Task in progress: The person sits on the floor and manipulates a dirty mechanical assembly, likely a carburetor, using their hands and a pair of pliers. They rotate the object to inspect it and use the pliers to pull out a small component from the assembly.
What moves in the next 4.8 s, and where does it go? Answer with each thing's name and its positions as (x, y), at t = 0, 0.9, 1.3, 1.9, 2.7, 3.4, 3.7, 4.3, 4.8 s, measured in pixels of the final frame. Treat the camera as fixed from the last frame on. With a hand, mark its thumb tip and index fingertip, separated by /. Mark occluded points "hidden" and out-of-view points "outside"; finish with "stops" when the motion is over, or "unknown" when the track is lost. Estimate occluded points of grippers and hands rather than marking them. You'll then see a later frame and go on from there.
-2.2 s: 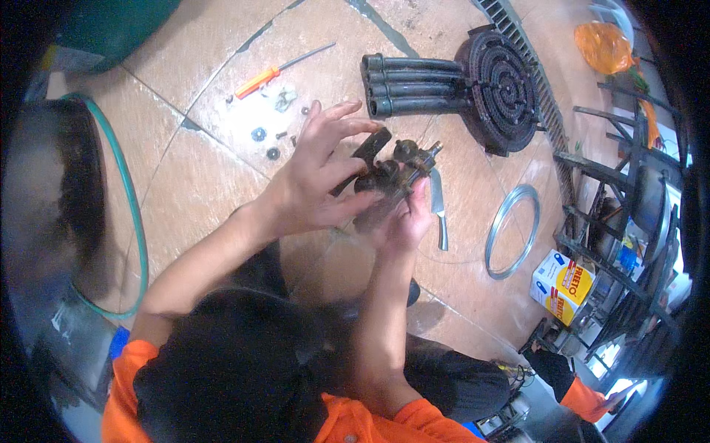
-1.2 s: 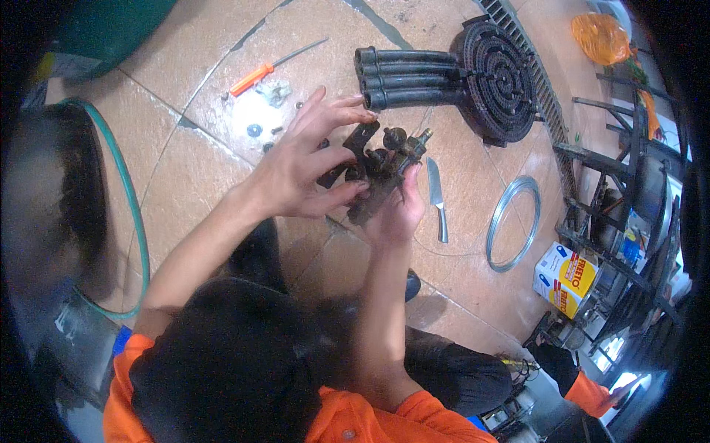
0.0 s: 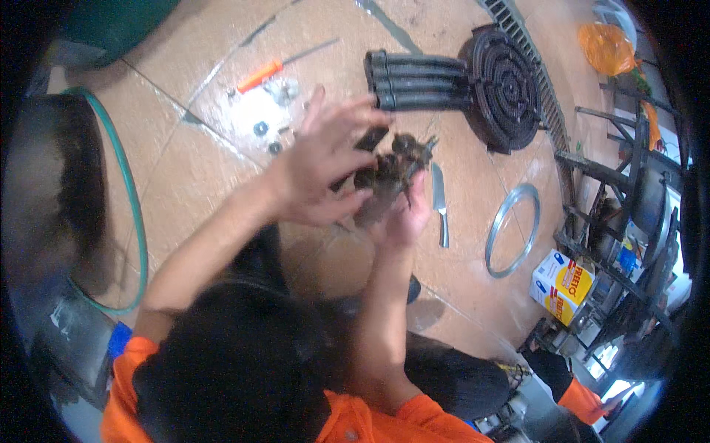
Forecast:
dirty metal gas valve manifold: (390, 172) (392, 170) (388, 173) (402, 179) (414, 174) (412, 183) (409, 181) (410, 173) (413, 175)
left hand: (359, 188)/(371, 163) (367, 186)/(360, 159) (355, 188)/(361, 162) (365, 203)/(386, 165) (384, 208)/(385, 174) (260, 127)/(262, 109) (240, 111)/(243, 90) (378, 186)/(393, 144) (392, 186)/(398, 156)
right hand: (429, 174)/(399, 148) (426, 174)/(395, 150) (424, 174)/(393, 153) (438, 181)/(404, 154) (439, 182)/(417, 155) (452, 184)/(416, 159) (445, 182)/(414, 159) (450, 181)/(410, 150) (448, 182)/(410, 149)

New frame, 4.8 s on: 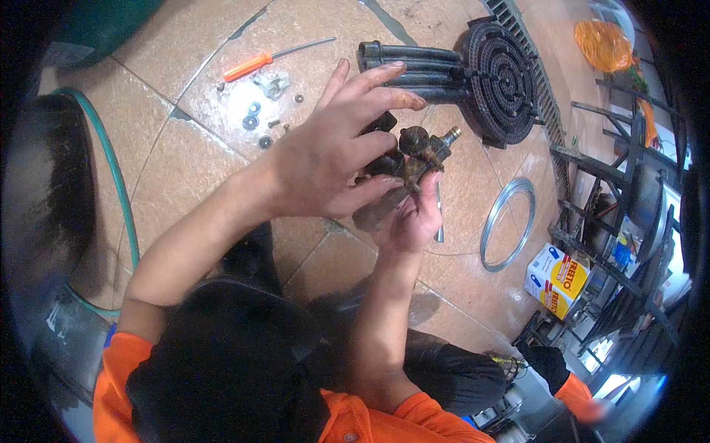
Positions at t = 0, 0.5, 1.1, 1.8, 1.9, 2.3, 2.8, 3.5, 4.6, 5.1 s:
dirty metal gas valve manifold: (406, 168) (404, 168) (409, 167) (410, 168) (410, 168) (417, 168) (406, 161) (659, 163) (604, 189) (604, 204)
left hand: (385, 180)/(391, 149) (375, 178)/(388, 143) (380, 173)/(386, 144) (379, 180)/(386, 146) (379, 181)/(387, 146) (381, 184)/(392, 152) (393, 177)/(412, 137) unknown
right hand: (442, 175)/(403, 141) (441, 176)/(399, 142) (443, 176)/(403, 139) (446, 180)/(402, 143) (447, 181)/(403, 144) (456, 186)/(416, 146) (445, 176)/(423, 143) (659, 190)/(668, 121) (610, 207)/(616, 164) (608, 218)/(615, 185)

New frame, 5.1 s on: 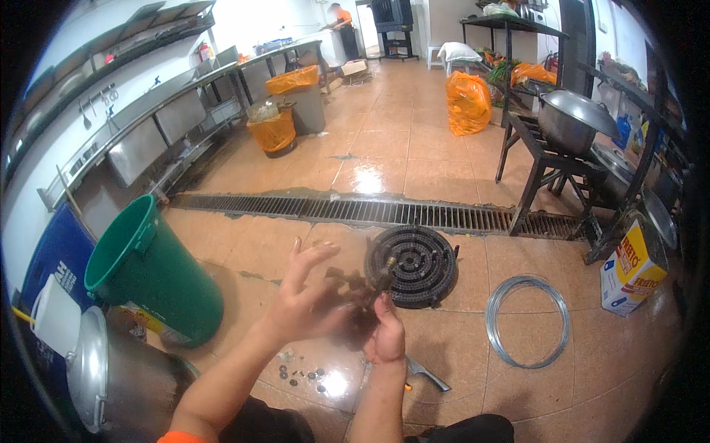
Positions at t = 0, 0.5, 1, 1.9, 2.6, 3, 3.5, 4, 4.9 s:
dirty metal gas valve manifold: (355, 299) (353, 301) (347, 299) (341, 298) stops
left hand: (343, 307)/(341, 286) (342, 305)/(340, 283) (338, 306)/(331, 285) (330, 304)/(327, 284) (325, 302)/(321, 288) (328, 309)/(327, 287) (328, 307)/(328, 285) (328, 310)/(325, 285) (326, 305)/(317, 269)
right hand: (379, 294)/(367, 279) (381, 291)/(361, 274) (372, 291)/(358, 277) (360, 289)/(344, 274) stops

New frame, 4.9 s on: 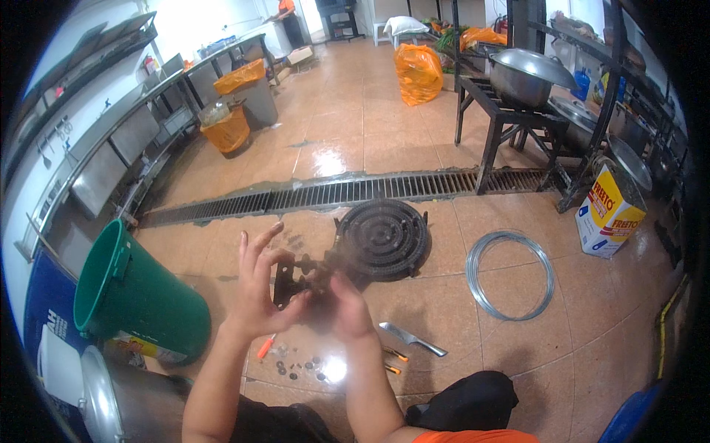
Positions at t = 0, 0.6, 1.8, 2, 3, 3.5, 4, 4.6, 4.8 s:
left hand: (302, 291)/(286, 257) (302, 286)/(286, 251) (308, 285)/(289, 236) (313, 285)/(293, 241) (307, 282)/(299, 271) (306, 290)/(299, 268) (304, 287)/(293, 274) (307, 292)/(298, 270) (307, 292)/(299, 270)
right hand: (334, 274)/(313, 261) (335, 273)/(314, 262) (336, 270)/(314, 263) (339, 267)/(316, 261) (337, 269)/(319, 260) (339, 271)/(319, 260) (336, 271)/(317, 259) (350, 271)/(322, 261) (356, 272)/(328, 266)

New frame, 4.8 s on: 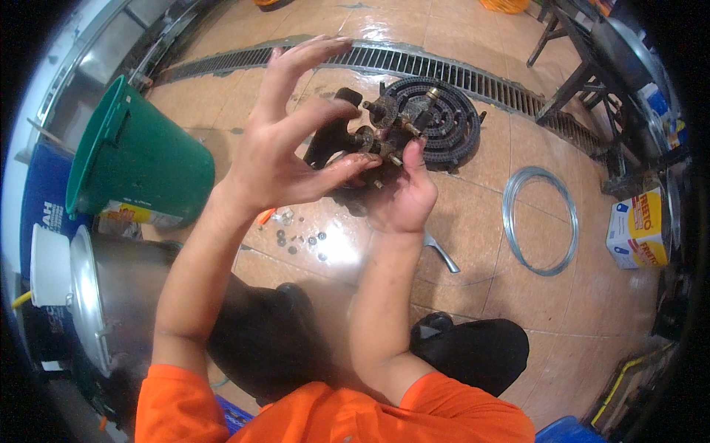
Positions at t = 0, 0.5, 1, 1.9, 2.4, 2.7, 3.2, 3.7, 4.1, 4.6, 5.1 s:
dirty metal gas valve manifold: (372, 144) (369, 144) (367, 152) (357, 150) (364, 150) (359, 151) (355, 151) (357, 149) (355, 149) (358, 152) (350, 152)
left hand: (350, 153)/(349, 117) (347, 128)/(332, 107) (327, 140)/(325, 101) (323, 105)/(310, 85) (330, 153)/(340, 119) (326, 153)/(334, 123) (324, 148)/(323, 116) (326, 155)/(330, 121) (324, 152)/(328, 122) (329, 157)/(331, 118) (320, 118)/(297, 94)
right hand: (420, 144)/(384, 125) (412, 141)/(379, 122) (408, 125)/(381, 118) (401, 123)/(372, 121) (406, 125)/(375, 115) (396, 128)/(369, 112) (391, 127)/(363, 114) (396, 124)/(366, 120) (391, 129)/(363, 112) (404, 125)/(372, 117) (393, 121)/(361, 112)

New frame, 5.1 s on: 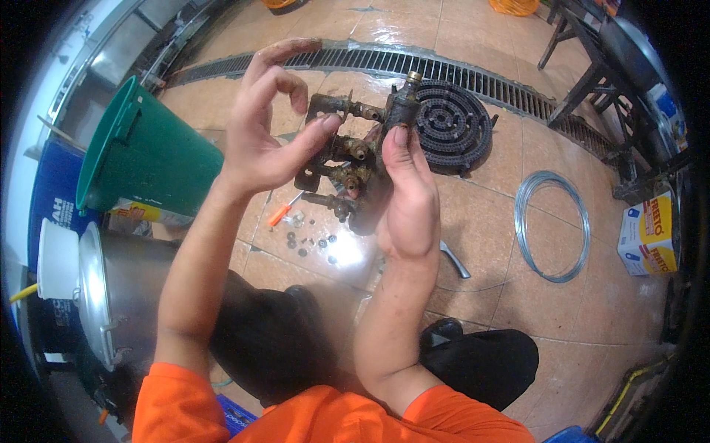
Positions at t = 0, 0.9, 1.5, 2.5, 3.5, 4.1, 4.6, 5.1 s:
dirty metal gas valve manifold: (359, 152) (342, 156) (343, 156) (345, 155) (343, 165) (345, 158) (343, 160) (363, 161)
left hand: (329, 117)/(305, 93) (315, 114)/(326, 91) (319, 123)/(331, 92) (319, 102)/(327, 77) (317, 105)/(314, 70) (324, 101)/(318, 71) (327, 106)/(315, 94) (314, 172)/(320, 111)
right hand: (402, 120)/(370, 112) (370, 137)/(354, 117) (375, 134)/(352, 109) (371, 136)/(354, 113) (374, 141)/(348, 126) (382, 131)/(355, 116) (381, 140)/(354, 116) (397, 189)/(379, 129)

